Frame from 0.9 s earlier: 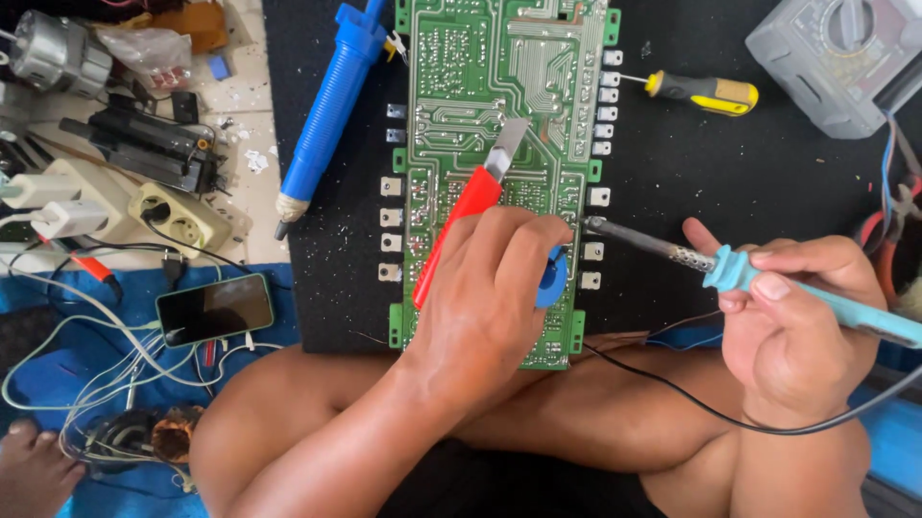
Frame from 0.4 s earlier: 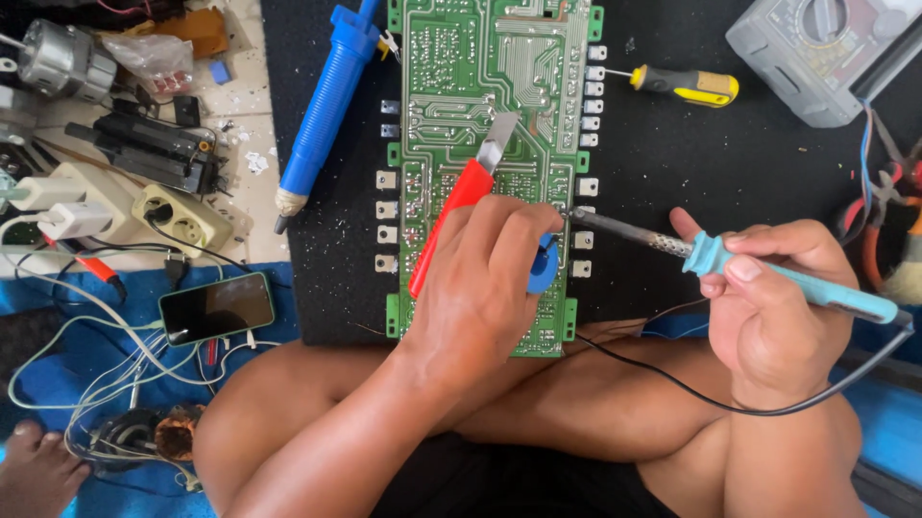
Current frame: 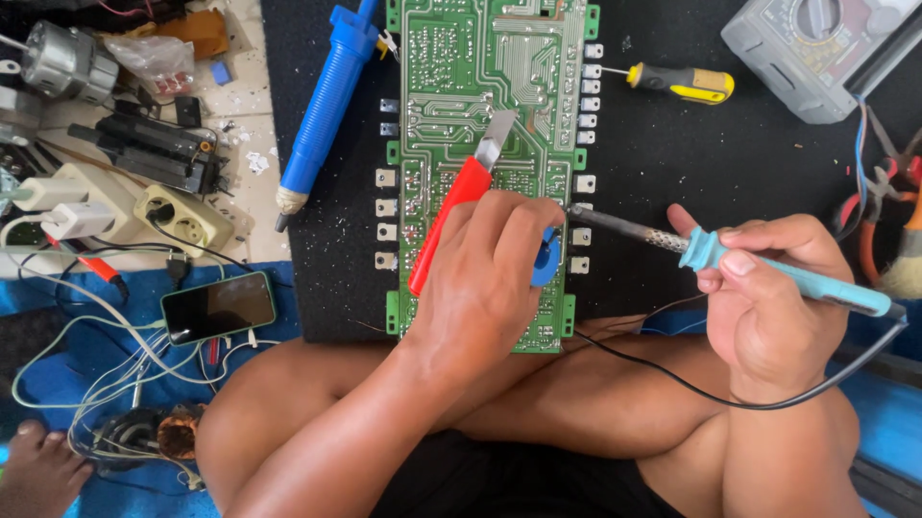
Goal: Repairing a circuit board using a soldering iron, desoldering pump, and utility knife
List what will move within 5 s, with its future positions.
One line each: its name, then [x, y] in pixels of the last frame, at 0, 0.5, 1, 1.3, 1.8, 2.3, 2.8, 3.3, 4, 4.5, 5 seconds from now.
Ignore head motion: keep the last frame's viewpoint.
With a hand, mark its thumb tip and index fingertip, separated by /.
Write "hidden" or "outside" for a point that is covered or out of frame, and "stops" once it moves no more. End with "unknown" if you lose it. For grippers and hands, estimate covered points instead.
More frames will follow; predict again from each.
light blue soldering iron: [717, 256] [718, 252] [732, 254] [735, 256] [767, 253] [775, 277] [778, 263] [780, 247] [719, 310] [650, 273] [708, 251]
blue solder wire spool: [545, 258] [548, 251] [541, 250] [542, 247] [443, 234] [311, 213] [302, 212] [334, 235] [448, 331] [506, 336] [302, 243]
left hand: [534, 256]/[558, 213] [537, 247]/[563, 203] [540, 238]/[554, 198] [543, 241]/[554, 199] [472, 227]/[455, 190] [366, 200]/[295, 163] [363, 201]/[283, 151] [388, 226]/[330, 189] [493, 319]/[453, 303] [526, 330]/[519, 300] [328, 255]/[297, 220]
right hand: [743, 259]/[749, 248] [740, 258]/[749, 244] [757, 257]/[766, 248] [762, 259]/[768, 251] [802, 271]/[802, 253] [813, 284]/[790, 284] [805, 283]/[775, 281] [838, 267]/[817, 242] [649, 319]/[726, 320] [587, 302]/[659, 301] [666, 274]/[724, 274]

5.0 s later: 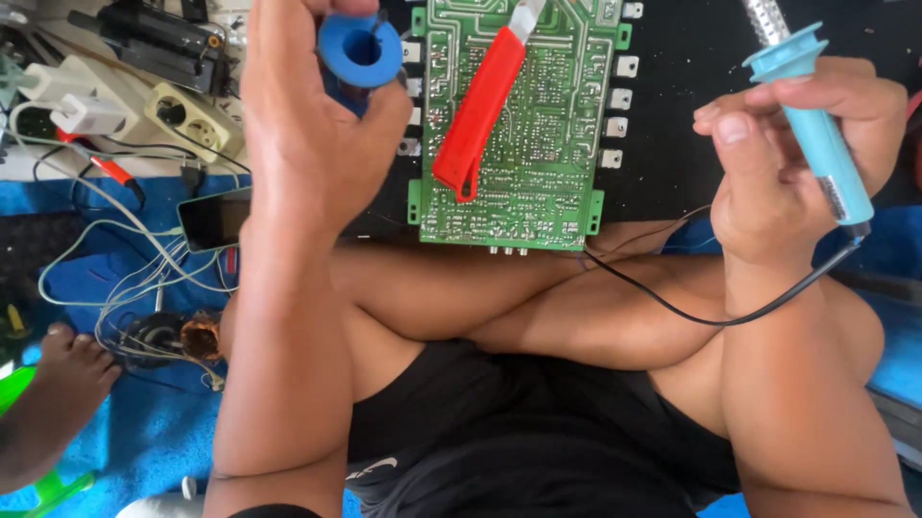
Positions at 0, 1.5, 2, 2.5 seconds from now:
light blue soldering iron: [791, 72] [796, 37] [790, 37] [812, 29]
blue solder wire spool: [360, 50] [327, 83] stops
red utility knife: [487, 98] [505, 65] [389, 50] [468, 28]
green circuit board: [521, 50] [534, 27] [525, 20] [525, 20]
left hand: [382, 82]/[359, 10] [505, 127]/[481, 52] [397, 87]/[355, 13] [469, 81]/[458, 18]
right hand: [738, 113]/[808, 95] [888, 71]/[847, 56] [877, 69]/[833, 56] [835, 94]/[820, 80]

